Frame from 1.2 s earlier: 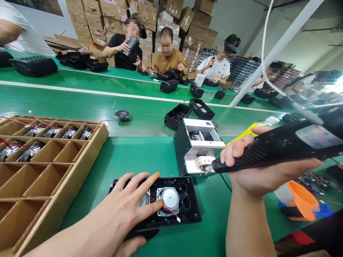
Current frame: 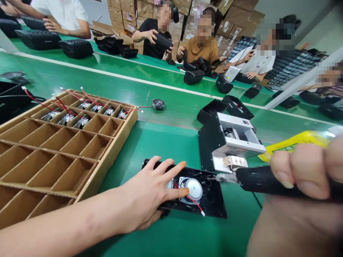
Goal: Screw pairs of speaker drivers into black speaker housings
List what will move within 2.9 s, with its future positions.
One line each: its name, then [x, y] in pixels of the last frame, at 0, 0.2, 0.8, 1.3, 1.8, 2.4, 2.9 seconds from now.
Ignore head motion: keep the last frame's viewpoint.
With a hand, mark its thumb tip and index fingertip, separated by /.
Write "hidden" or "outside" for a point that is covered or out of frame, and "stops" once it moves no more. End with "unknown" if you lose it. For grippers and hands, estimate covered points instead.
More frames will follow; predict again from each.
black electric screwdriver: hidden hidden [232, 140] [238, 140] [234, 138] [271, 147] [255, 138]
left hand: [160, 214]/[189, 192] [162, 214]/[189, 191] [162, 216]/[189, 191] [162, 215]/[189, 190] [163, 215]/[189, 191] [162, 218]/[190, 191] [180, 206]/[180, 179]

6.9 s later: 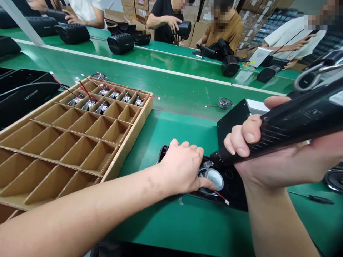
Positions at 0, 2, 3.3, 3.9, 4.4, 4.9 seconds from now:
black electric screwdriver: [295, 123] hidden hidden [339, 116] [320, 116] [289, 131]
black speaker housing with two drivers: [203, 178] [198, 178] [212, 185] [210, 184] [209, 185] [207, 184]
left hand: [219, 192]/[196, 163] [170, 190]/[191, 171] [189, 185]/[198, 172] [193, 188]/[200, 174] [193, 189]/[200, 174] [191, 186]/[199, 172]

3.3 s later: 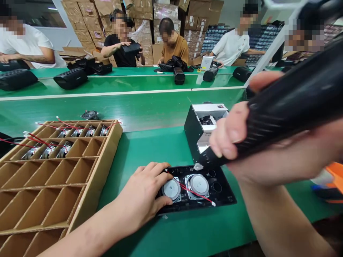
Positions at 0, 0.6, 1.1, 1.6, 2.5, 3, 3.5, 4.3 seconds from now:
black electric screwdriver: [287, 109] [208, 123] [200, 125] [192, 137] [329, 93] outside [260, 112] [157, 130]
black speaker housing with two drivers: [186, 189] [184, 189] [184, 190] [183, 190] [184, 190] [184, 190] [180, 192] [175, 192]

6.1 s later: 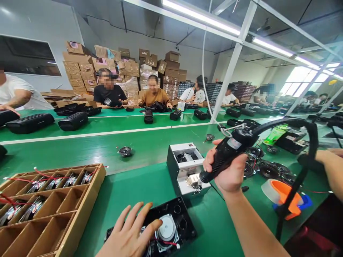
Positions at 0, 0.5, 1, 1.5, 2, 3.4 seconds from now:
black electric screwdriver: [228, 151] [222, 157] [203, 180] [183, 183] [181, 183] [220, 158]
black speaker housing with two drivers: [153, 233] [146, 233] [138, 234] [142, 233] [143, 232] [138, 235]
right hand: [249, 153]/[216, 144] [234, 155]/[204, 150] [219, 165]/[192, 158] [196, 185]/[174, 173] [193, 183]/[170, 174] [253, 160]/[217, 143]

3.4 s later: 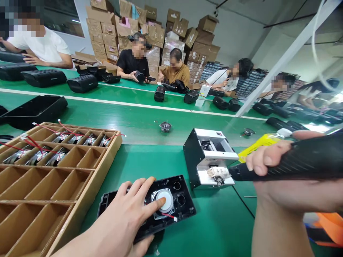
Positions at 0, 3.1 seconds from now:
black electric screwdriver: [297, 158] [176, 217]
left hand: [143, 232]/[165, 202] [146, 247]/[162, 205]
right hand: outside/[296, 135] [184, 205]/[167, 200]

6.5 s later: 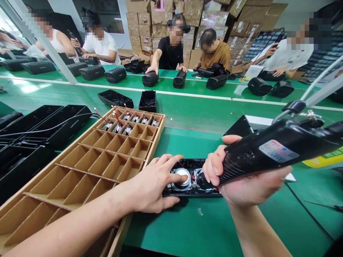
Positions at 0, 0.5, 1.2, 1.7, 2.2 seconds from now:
black electric screwdriver: [265, 152] [253, 160] [240, 162] outside outside
right hand: [306, 165]/[223, 141] [282, 177]/[213, 152] [271, 181]/[206, 153] unknown

